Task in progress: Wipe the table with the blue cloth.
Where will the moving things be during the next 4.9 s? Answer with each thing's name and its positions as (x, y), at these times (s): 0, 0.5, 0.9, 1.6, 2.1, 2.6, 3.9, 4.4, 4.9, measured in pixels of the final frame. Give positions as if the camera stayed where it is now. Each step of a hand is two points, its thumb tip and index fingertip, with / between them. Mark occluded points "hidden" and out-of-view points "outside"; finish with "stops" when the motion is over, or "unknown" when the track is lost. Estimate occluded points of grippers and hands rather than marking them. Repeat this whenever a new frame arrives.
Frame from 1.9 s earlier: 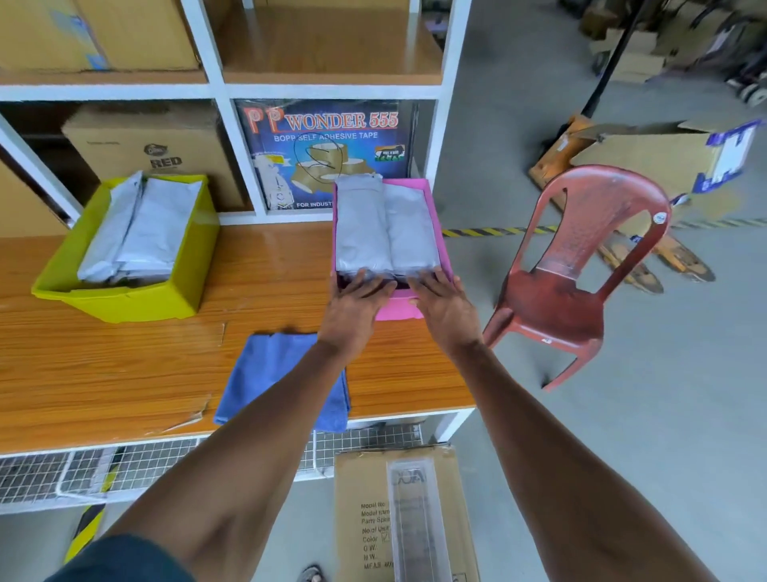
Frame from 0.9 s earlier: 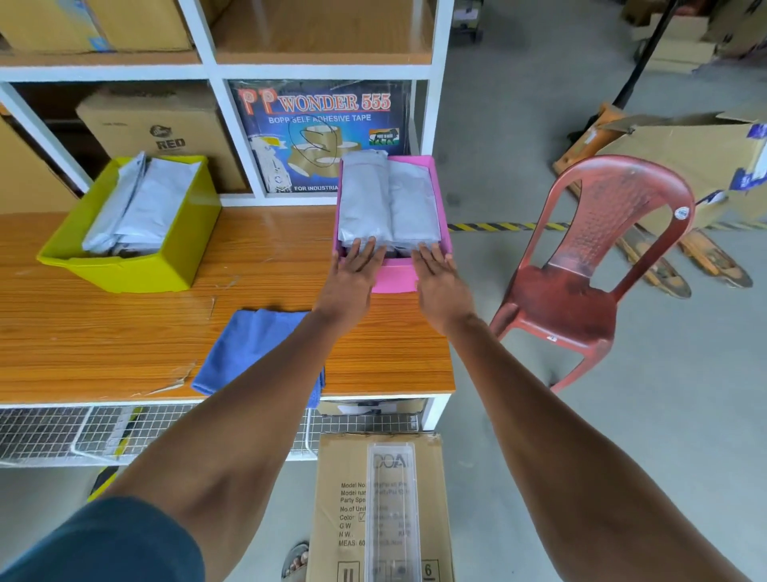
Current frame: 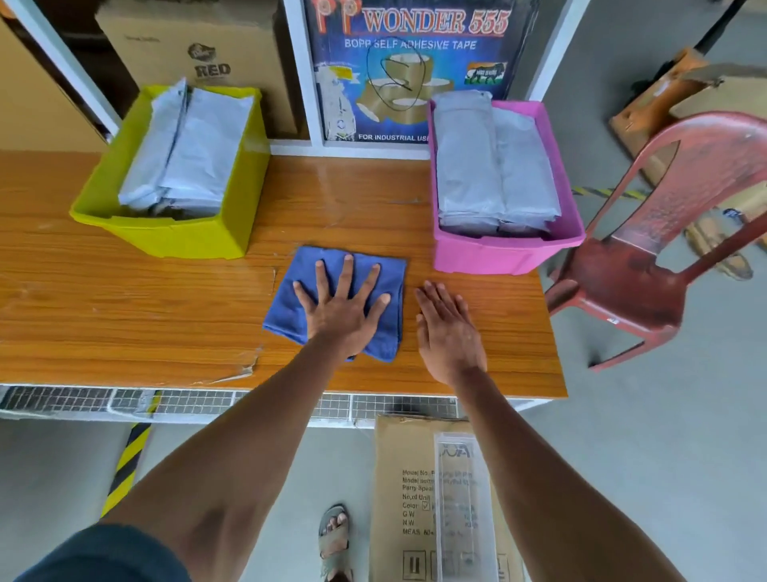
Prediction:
blue cloth: (338, 302) (337, 302) (330, 317) (361, 272) (377, 248) (377, 225) (381, 234) (373, 240) (369, 240)
left hand: (384, 293)/(372, 262) (364, 314)/(382, 272) (377, 317)/(361, 272) (405, 283)/(403, 245) (417, 253)/(416, 222) (418, 232)/(413, 201) (417, 237)/(415, 207) (410, 248)/(413, 218) (407, 249)/(409, 218)
right hand: (425, 316)/(422, 290) (424, 316)/(422, 289) (422, 316)/(440, 290) (435, 298)/(469, 280) stops

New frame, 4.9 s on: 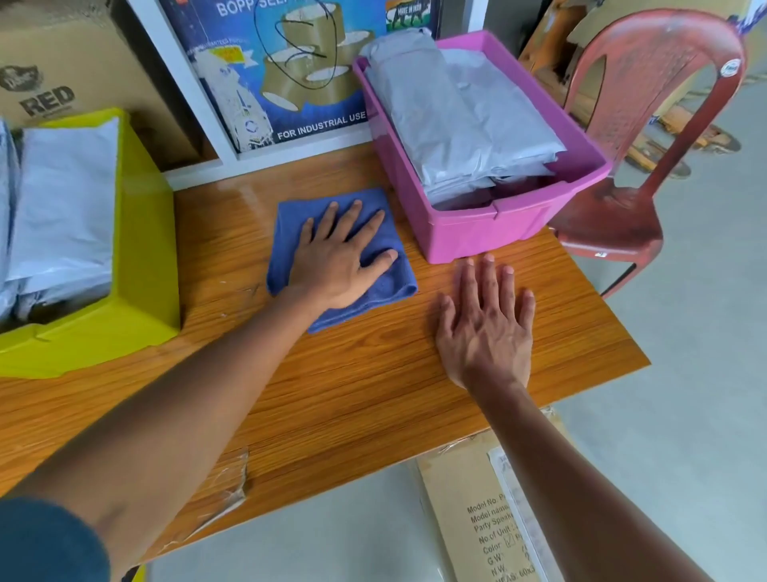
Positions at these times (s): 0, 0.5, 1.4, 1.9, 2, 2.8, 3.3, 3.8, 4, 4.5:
blue cloth: (339, 256) (309, 258) (252, 272) (250, 220) (278, 212) (256, 216) (253, 289) (259, 275) (275, 317) (302, 308)
left hand: (390, 251)/(377, 211) (357, 250)/(342, 211) (292, 248)/(267, 219) (281, 194)/(252, 176) (311, 191)/(292, 169) (294, 200)/(268, 173) (296, 273)/(267, 238) (307, 263)/(280, 228) (330, 307)/(305, 266) (360, 295)/(325, 255)
right hand: (452, 296)/(478, 258) (408, 323)/(425, 286) (358, 275)/(368, 234) (356, 274)/(367, 233) (356, 274)/(367, 233) (356, 276)/(368, 235) (358, 278)/(368, 239) (375, 312)/(376, 268) (378, 313)/(377, 271) (436, 339)/(418, 297)

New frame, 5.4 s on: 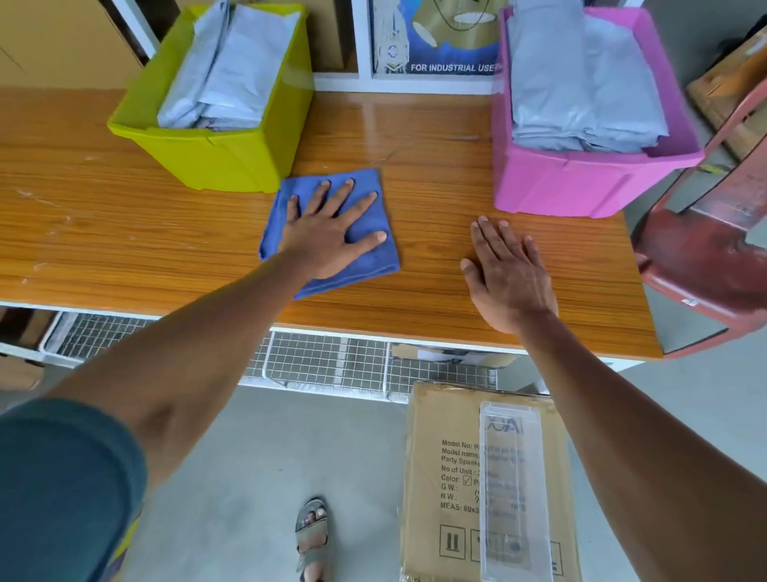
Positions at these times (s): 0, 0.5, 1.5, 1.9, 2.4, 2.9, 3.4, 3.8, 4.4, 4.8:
blue cloth: (332, 232) (321, 237) (249, 258) (205, 252) (200, 264) stops
yellow-green plastic bin of grey packets: (222, 96) (222, 96) (222, 96) (222, 96) (222, 96) (219, 88) (231, 91) (278, 103) (390, 115) (410, 92)
left hand: (382, 235)/(370, 192) (369, 239)/(357, 197) (284, 260)/(280, 218) (235, 253)/(238, 212) (147, 193)/(157, 173) (121, 97)/(113, 82) (128, 90)/(134, 74) (166, 86)/(180, 73) (322, 163)/(303, 87) (366, 144)/(325, 68)
right hand: (469, 257)/(480, 222) (467, 258)/(479, 222) (339, 261)/(372, 226) (327, 264)/(360, 229) (229, 181)/(273, 177) (237, 88)/(271, 84) (259, 97)/(282, 84) (295, 103)/(323, 99) (358, 162)/(469, 120) (395, 142)/(476, 99)

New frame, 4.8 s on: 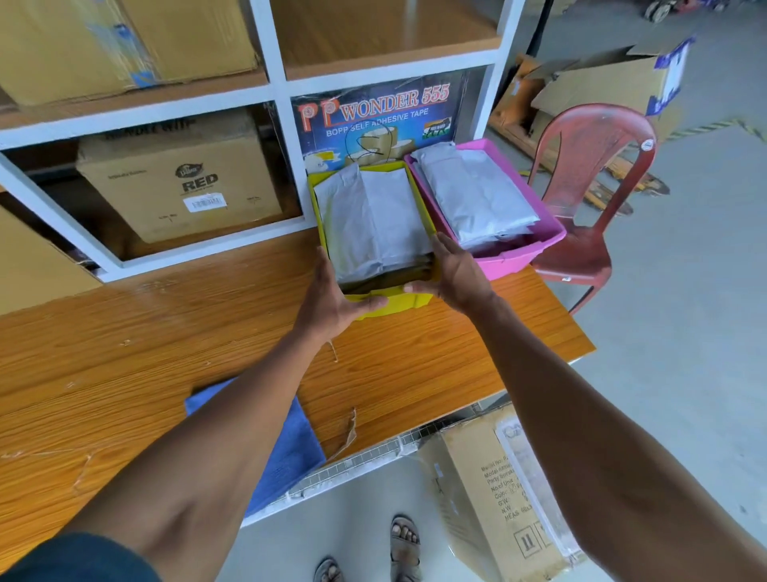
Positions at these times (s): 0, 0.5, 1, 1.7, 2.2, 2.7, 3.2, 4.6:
blue cloth: (259, 439) (259, 439) (259, 439) (259, 439) (254, 434) (257, 414) (256, 408) (270, 381)
yellow-green plastic bin of grey packets: (375, 236) (383, 229) (384, 230) (391, 231) stops
left hand: (388, 299)/(320, 247) (407, 287)/(332, 243) (410, 288)/(345, 243) (380, 303)/(331, 257) (282, 395)/(263, 376) (264, 381)/(262, 360) (184, 389)/(184, 360) (195, 383)/(188, 354)
right hand: (405, 290)/(436, 240) (432, 275)/(474, 244) (432, 275)/(471, 246) (409, 290)/(426, 264) (328, 372)/(327, 349) (292, 376)/(293, 352) (218, 410)/(225, 370) (230, 372)/(237, 339)

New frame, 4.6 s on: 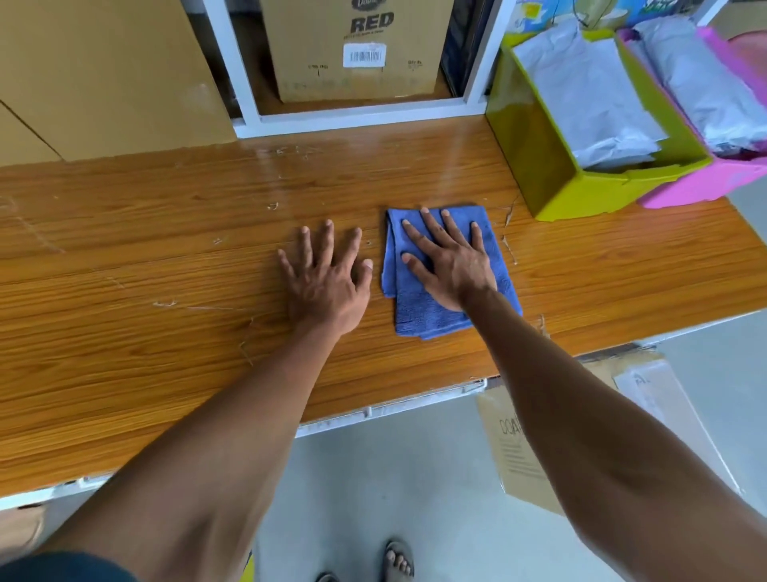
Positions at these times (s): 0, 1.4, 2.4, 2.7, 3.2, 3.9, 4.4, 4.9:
blue cloth: (449, 271) (513, 304) (504, 244) (516, 314) (496, 331) (447, 293) (428, 312) (414, 325)
left hand: (367, 260)/(352, 229) (407, 270)/(387, 237) (407, 270)/(390, 236) (409, 270)/(390, 237) (403, 269)/(389, 239) (326, 290)/(314, 257) stops
right hand: (409, 254)/(411, 220) (466, 296)/(465, 255) (462, 234)/(457, 201) (470, 302)/(465, 264) (450, 320)/(446, 280) (407, 277)/(402, 243) (386, 298)/(381, 262) (370, 315)/(368, 276)

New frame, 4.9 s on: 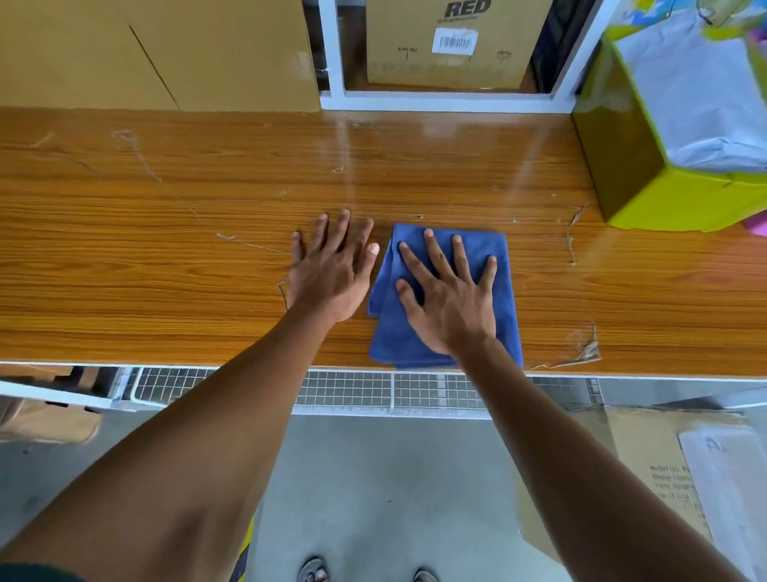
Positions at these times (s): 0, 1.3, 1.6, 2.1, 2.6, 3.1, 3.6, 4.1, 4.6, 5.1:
blue cloth: (446, 296) (525, 205) (526, 235) (526, 219) (541, 217) (537, 182) (532, 155) (530, 151) (466, 160) (504, 150)
left hand: (370, 243)/(364, 216) (422, 185)/(421, 159) (424, 181)/(423, 156) (429, 170)/(429, 144) (433, 167)/(431, 141) (432, 168)/(431, 141) (432, 167)/(432, 140) (431, 167)/(431, 140) (423, 158)/(427, 132) (342, 162)/(342, 137)
right hand: (405, 280)/(411, 245) (490, 189)/(494, 161) (491, 220)/(500, 186) (490, 207)/(501, 175) (502, 210)/(508, 175) (500, 175)/(505, 143) (499, 147)/(510, 121) (493, 138)/(523, 118) (430, 149)/(451, 120) (476, 132)/(505, 116)

